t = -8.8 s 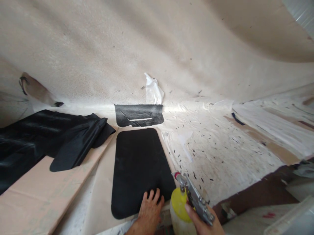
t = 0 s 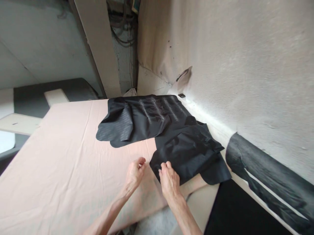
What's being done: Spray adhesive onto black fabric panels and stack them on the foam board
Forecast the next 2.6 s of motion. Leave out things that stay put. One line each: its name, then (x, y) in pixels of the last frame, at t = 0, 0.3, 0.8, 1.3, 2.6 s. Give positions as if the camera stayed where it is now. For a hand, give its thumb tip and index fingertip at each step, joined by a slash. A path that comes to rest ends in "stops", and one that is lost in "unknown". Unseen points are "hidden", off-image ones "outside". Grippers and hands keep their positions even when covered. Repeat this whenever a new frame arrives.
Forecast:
left hand: (144, 165)/(147, 163) (143, 169)/(145, 169) (147, 165)/(150, 164) (154, 164)/(154, 169) (156, 162)/(159, 159)
right hand: (164, 171)/(161, 171) (166, 169)/(161, 169) (165, 170)/(163, 172) (169, 168)/(169, 171) (201, 174)/(195, 174)

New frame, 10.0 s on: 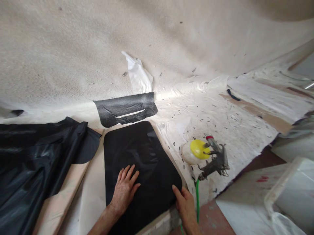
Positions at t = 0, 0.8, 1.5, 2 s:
spray gun with yellow-lidded cup: (207, 155) (207, 155) (207, 155) (217, 152)
black fabric panel: (139, 171) (141, 183) stops
left hand: (136, 183)/(139, 172) (131, 182)/(135, 174) (137, 161)/(135, 151) (166, 211)/(167, 199)

